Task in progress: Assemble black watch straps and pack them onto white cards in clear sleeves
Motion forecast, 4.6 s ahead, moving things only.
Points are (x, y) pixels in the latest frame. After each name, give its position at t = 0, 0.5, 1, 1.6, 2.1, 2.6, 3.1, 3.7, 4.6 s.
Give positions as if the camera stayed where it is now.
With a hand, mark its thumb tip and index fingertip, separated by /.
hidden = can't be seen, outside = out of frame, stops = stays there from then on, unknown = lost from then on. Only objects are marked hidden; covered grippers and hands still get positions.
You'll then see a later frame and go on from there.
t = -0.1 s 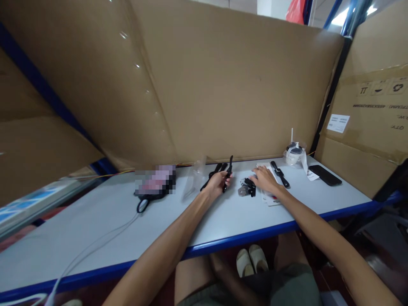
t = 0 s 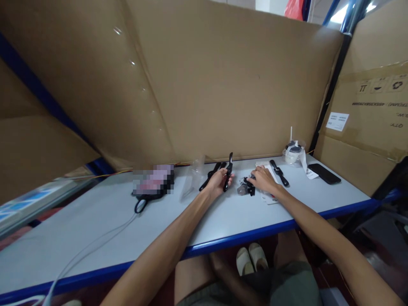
black watch strap: (229, 171) (230, 170) (232, 170) (232, 171) (231, 172) (232, 170) (230, 171) (231, 171) (238, 168)
left hand: (228, 171)/(229, 171) (229, 171)/(232, 171) (230, 171)/(234, 172) (229, 170)/(236, 172) (230, 170)/(235, 173) (230, 169)/(235, 172) (229, 170)/(234, 172) (231, 170)/(233, 173) (241, 168)/(238, 176)
right hand: (248, 178)/(252, 177) (251, 179)/(251, 179) (252, 179)/(250, 181) (255, 175)/(251, 176) (258, 166)/(255, 166) (248, 177)/(247, 177) (247, 181)/(248, 180) (245, 183)/(250, 182) (235, 169)/(240, 172)

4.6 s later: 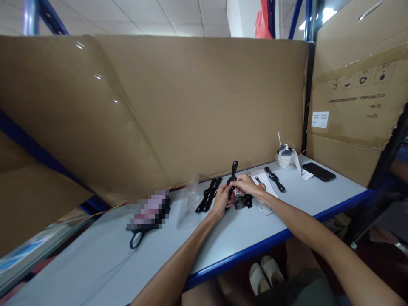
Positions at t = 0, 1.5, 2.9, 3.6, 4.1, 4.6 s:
left hand: (235, 181)/(233, 189) (229, 182)/(229, 187) (228, 186)/(229, 187) (231, 187)/(234, 189) (225, 185)/(225, 189) (224, 185)/(226, 193)
right hand: (230, 183)/(235, 185) (243, 187)/(239, 184) (246, 200)/(251, 194) (239, 175)/(243, 178) (246, 182)/(248, 185) (243, 209)/(240, 201)

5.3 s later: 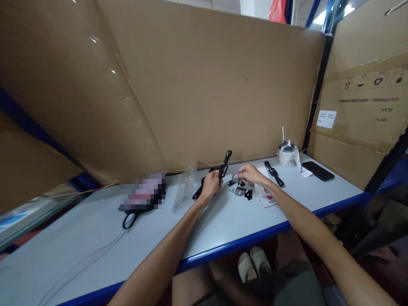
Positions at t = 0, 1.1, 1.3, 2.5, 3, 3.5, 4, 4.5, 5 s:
black watch strap: (223, 170) (230, 169) (232, 171) (228, 168) (224, 170) (223, 170) (228, 173) (238, 174) (237, 173)
small gray watch face plate: (235, 177) (235, 171) (232, 172) (226, 168) (222, 170) (222, 169) (228, 173) hidden hidden
left hand: (220, 170)/(222, 178) (230, 168)/(227, 178) (231, 168)/(230, 181) (229, 170)/(225, 177) (225, 171)/(223, 176) (224, 171)/(223, 176) (230, 174)/(226, 179) (236, 173)/(235, 179) (237, 172)/(235, 179)
right hand: (236, 177)/(241, 178) (235, 170)/(239, 172) (235, 170)/(239, 172) (239, 172)/(241, 174) (240, 198)/(243, 191) (250, 200)/(251, 192) (239, 176)/(240, 173) (235, 171)/(241, 169) (233, 169)/(240, 173)

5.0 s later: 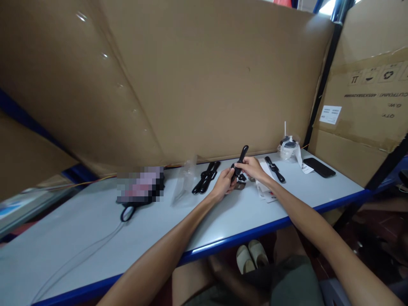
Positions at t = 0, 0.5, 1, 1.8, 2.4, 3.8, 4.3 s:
black watch strap: (238, 167) (237, 168) (226, 163) (231, 166) (237, 174) (236, 177) (237, 179)
left hand: (238, 166)/(235, 174) (239, 166)/(235, 174) (228, 163)/(224, 171) (230, 168)/(228, 173) (238, 173)/(236, 179) (237, 178)/(235, 177) (239, 179)/(237, 177)
right hand: (233, 164)/(241, 168) (234, 162)/(239, 168) (251, 176)/(248, 175) (244, 158)/(243, 157) (234, 165)/(238, 165) (237, 170)/(238, 172) (235, 170)/(238, 172)

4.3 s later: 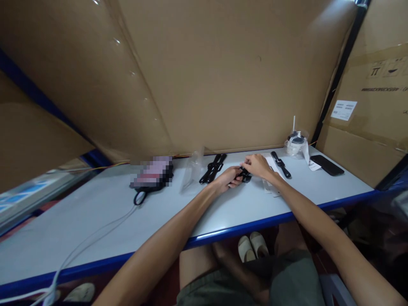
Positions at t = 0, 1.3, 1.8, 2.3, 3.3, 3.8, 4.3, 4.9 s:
right hand: (241, 163)/(244, 166) (239, 161)/(243, 170) (240, 160)/(246, 169) (239, 160)/(245, 169) (241, 157)/(242, 164) (243, 153)/(249, 164) (241, 156)/(248, 165) (236, 161)/(244, 171)

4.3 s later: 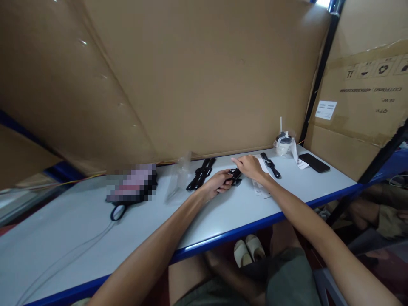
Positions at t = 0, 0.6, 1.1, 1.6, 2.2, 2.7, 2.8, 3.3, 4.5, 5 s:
black watch strap: (235, 173) (233, 174) (233, 174) (235, 175) (235, 174) (229, 174) (229, 174) (229, 162) (220, 155) (219, 156)
left hand: (235, 177)/(231, 174) (234, 177)/(232, 175) (233, 177)/(233, 174) (236, 177)/(231, 174) (235, 176)/(232, 174) (234, 176)/(230, 173) (234, 175)/(231, 172) (231, 166)/(231, 165) (222, 157)/(220, 164) (217, 159)/(219, 164)
right hand: (230, 159)/(238, 168) (225, 164)/(234, 174) (227, 164)/(236, 174) (186, 212)/(181, 235) (252, 156)/(245, 169) (230, 166)/(226, 166) (230, 166)/(226, 165) (233, 152)/(231, 156) (222, 157)/(225, 159) (228, 154)/(226, 158)

